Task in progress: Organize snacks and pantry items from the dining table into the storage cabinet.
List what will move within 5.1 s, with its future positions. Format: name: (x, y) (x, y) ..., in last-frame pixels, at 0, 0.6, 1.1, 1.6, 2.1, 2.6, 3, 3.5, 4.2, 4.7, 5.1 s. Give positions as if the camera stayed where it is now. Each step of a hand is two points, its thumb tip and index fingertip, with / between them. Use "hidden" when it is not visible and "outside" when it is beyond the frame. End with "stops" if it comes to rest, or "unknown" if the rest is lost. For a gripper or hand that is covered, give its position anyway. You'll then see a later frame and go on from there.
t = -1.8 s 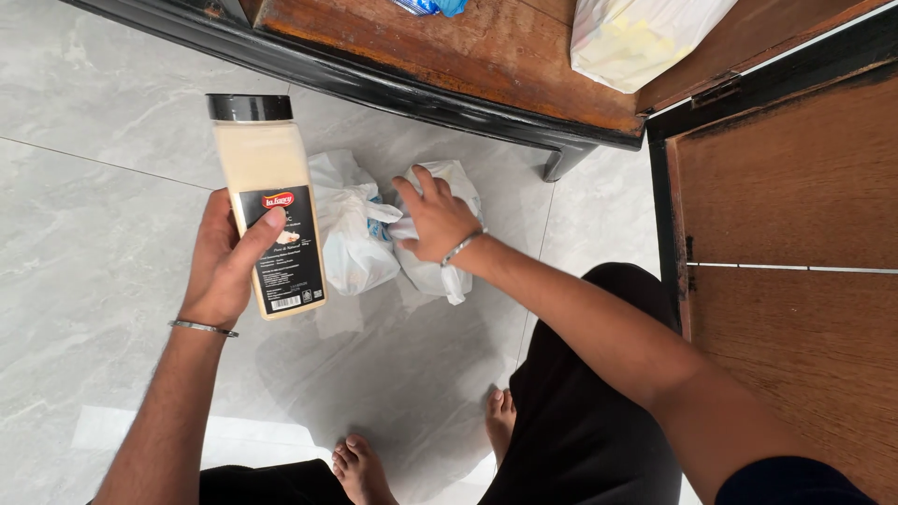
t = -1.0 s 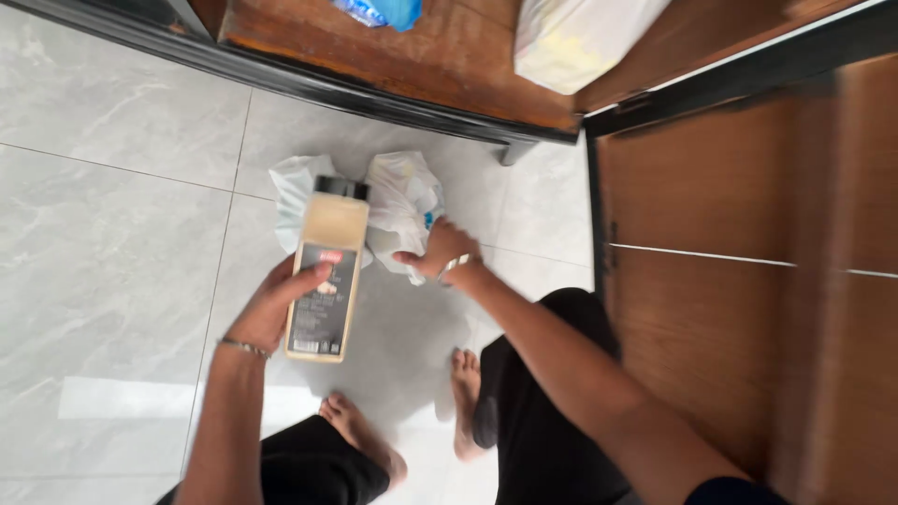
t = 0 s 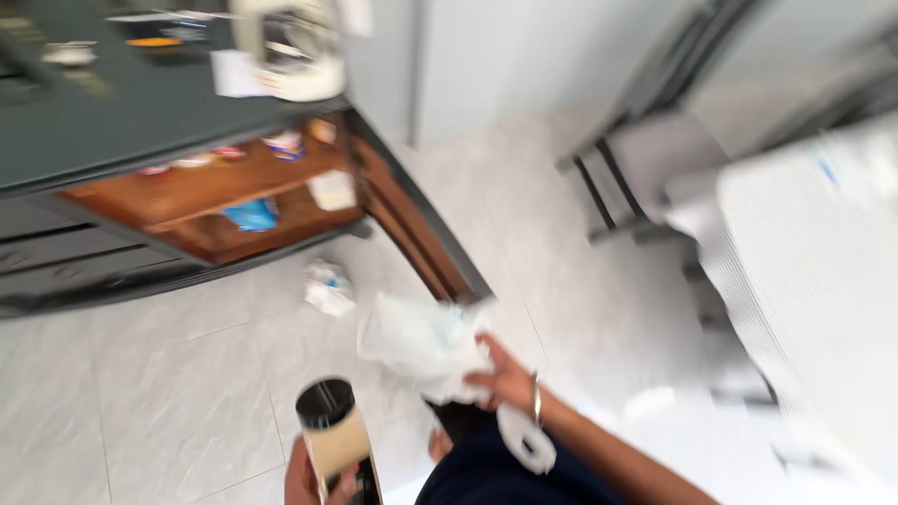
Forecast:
garlic powder jar with black lid: hidden (687, 389) outside (885, 274) (868, 252) stops
white plastic bag with blue print: (425, 346) (712, 422) outside outside outside outside outside outside outside outside outside
right hand: (467, 380)/(468, 345) (770, 452)/(755, 439) outside outside outside outside outside outside outside outside (881, 362)/(885, 373)

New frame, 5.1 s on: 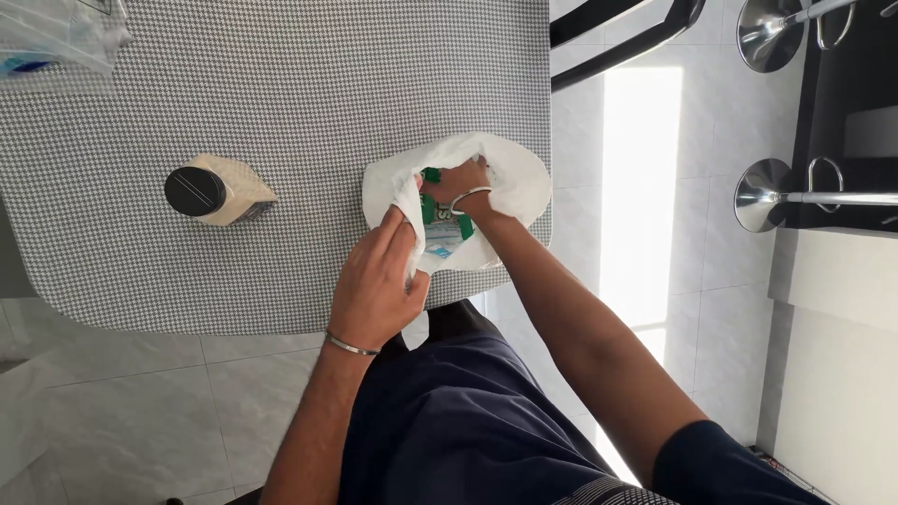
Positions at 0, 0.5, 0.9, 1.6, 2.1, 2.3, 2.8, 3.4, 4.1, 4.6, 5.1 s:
white plastic bag with blue print: (456, 201) (447, 219) (453, 246) (440, 259) (400, 162) (379, 89) (314, 28) stops
green Pilus snack packet: (443, 217) (440, 225) (430, 236) (552, 132) outside (760, 36) (501, 166) (383, 237) (339, 189) (337, 186) (335, 202)
green Pilus snack packet: hidden hidden hidden hidden (739, 120) (668, 158) (514, 241) (453, 237) (487, 245) (471, 255) (440, 253)
green Pilus snack packet: hidden hidden hidden hidden (629, 152) (597, 198) (591, 233) (499, 222) (537, 238) (520, 238) (476, 223)
left hand: (416, 272)/(409, 232) (412, 278)/(406, 230) (362, 253)/(368, 231) (339, 230)/(339, 255) (318, 186)/(332, 182) (272, 98)/(281, 81) (332, 144)/(347, 142) (358, 217)/(374, 212) (368, 187)/(339, 161) (379, 186)/(351, 152) (424, 253)/(415, 244)
right hand: (417, 189)/(437, 168) (433, 203)/(430, 198) (430, 233)/(440, 232) (628, 169)/(600, 171) (795, 118)/(844, 47) (790, 126)/(770, 61) (570, 152)/(537, 136) (434, 188)/(441, 201) (476, 209)/(482, 218) (453, 225)/(461, 230) (423, 196)/(424, 209)

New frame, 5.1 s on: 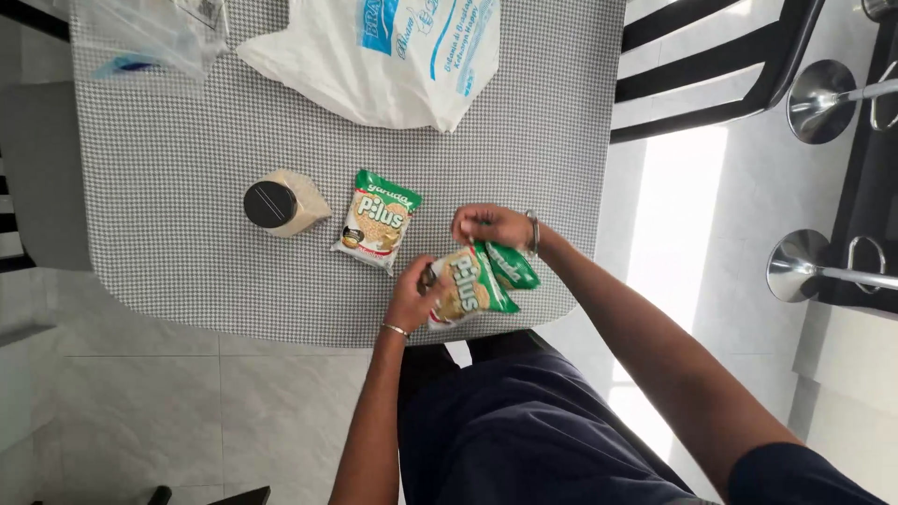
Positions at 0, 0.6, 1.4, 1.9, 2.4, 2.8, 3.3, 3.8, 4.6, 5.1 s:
green Pilus snack packet: (377, 220) (377, 220) (377, 220) (377, 220) (377, 220) (377, 220) (365, 234) (356, 236) (459, 175) (473, 166)
green Pilus snack packet: (467, 286) (439, 240) (434, 241) (434, 241) (434, 241) (434, 241) (423, 244) (417, 241) (512, 175) (527, 165)
green Pilus snack packet: (511, 264) (562, 260) (527, 289) (497, 246) (494, 255) (490, 260) (480, 255) (473, 242) (564, 175) (586, 164)
left hand: (453, 285)/(444, 274) (470, 245)/(444, 217) (488, 279)/(489, 264) (476, 280)/(455, 272) (431, 340)/(430, 339) (407, 315)/(395, 301) (366, 261)/(332, 234) (365, 269)/(330, 240) (460, 216)/(436, 186) (448, 248)/(413, 235)
right hand: (462, 230)/(460, 243) (564, 210)/(572, 219) (521, 234)/(522, 241) (495, 241)/(509, 210) (454, 268)/(488, 237) (469, 272)/(500, 238) (464, 264)/(519, 245) (447, 255)/(514, 226) (533, 198)/(590, 159) (498, 118)/(537, 89)

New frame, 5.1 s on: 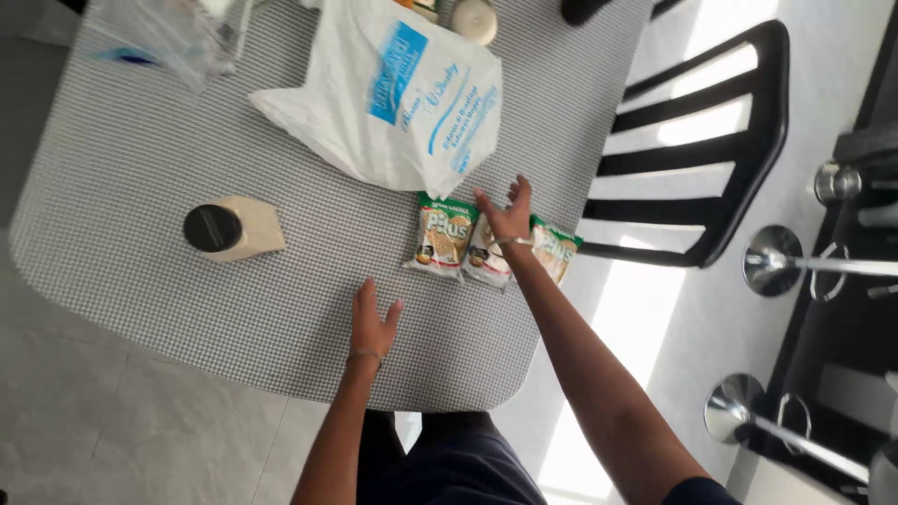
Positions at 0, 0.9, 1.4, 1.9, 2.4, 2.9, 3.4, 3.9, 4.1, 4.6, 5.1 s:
garlic powder jar with black lid: (234, 229) (234, 229) (234, 229) (234, 229) (282, 228) (243, 243) (250, 253) (288, 251) (308, 192) (407, 126) (365, 172)
white plastic bag with blue print: (393, 101) (272, 22) outside outside (144, 7) stops
left hand: (401, 301)/(370, 279) (216, 87)/(187, 55) (119, 13)/outside (105, 47)/(16, 29) (224, 322)/(208, 299) (232, 281)/(236, 225) (276, 318)/(268, 275) (302, 303)/(302, 234) (316, 288)/(300, 233) (304, 421)/(301, 400) outside
right hand: (480, 193)/(523, 177) (350, 118)/(347, 95) (393, 237)/(393, 222) (298, 276)/(331, 235) (303, 233)/(334, 193) (293, 193)/(338, 189) (312, 171)/(322, 194) (308, 230)/(351, 197) (330, 203)/(370, 153) (423, 122)/(457, 89) (268, 411)/(267, 368)

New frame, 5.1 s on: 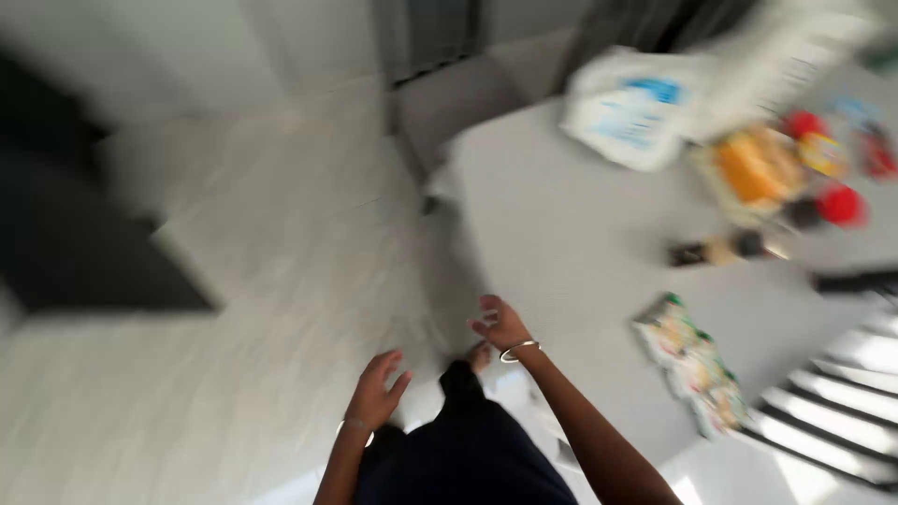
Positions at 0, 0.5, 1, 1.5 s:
left hand: (408, 374)/(398, 353) (161, 493)/(143, 480) outside outside
right hand: (472, 322)/(487, 299) (244, 423)/(247, 400) (77, 410)/(94, 393) (24, 325)/(37, 316)

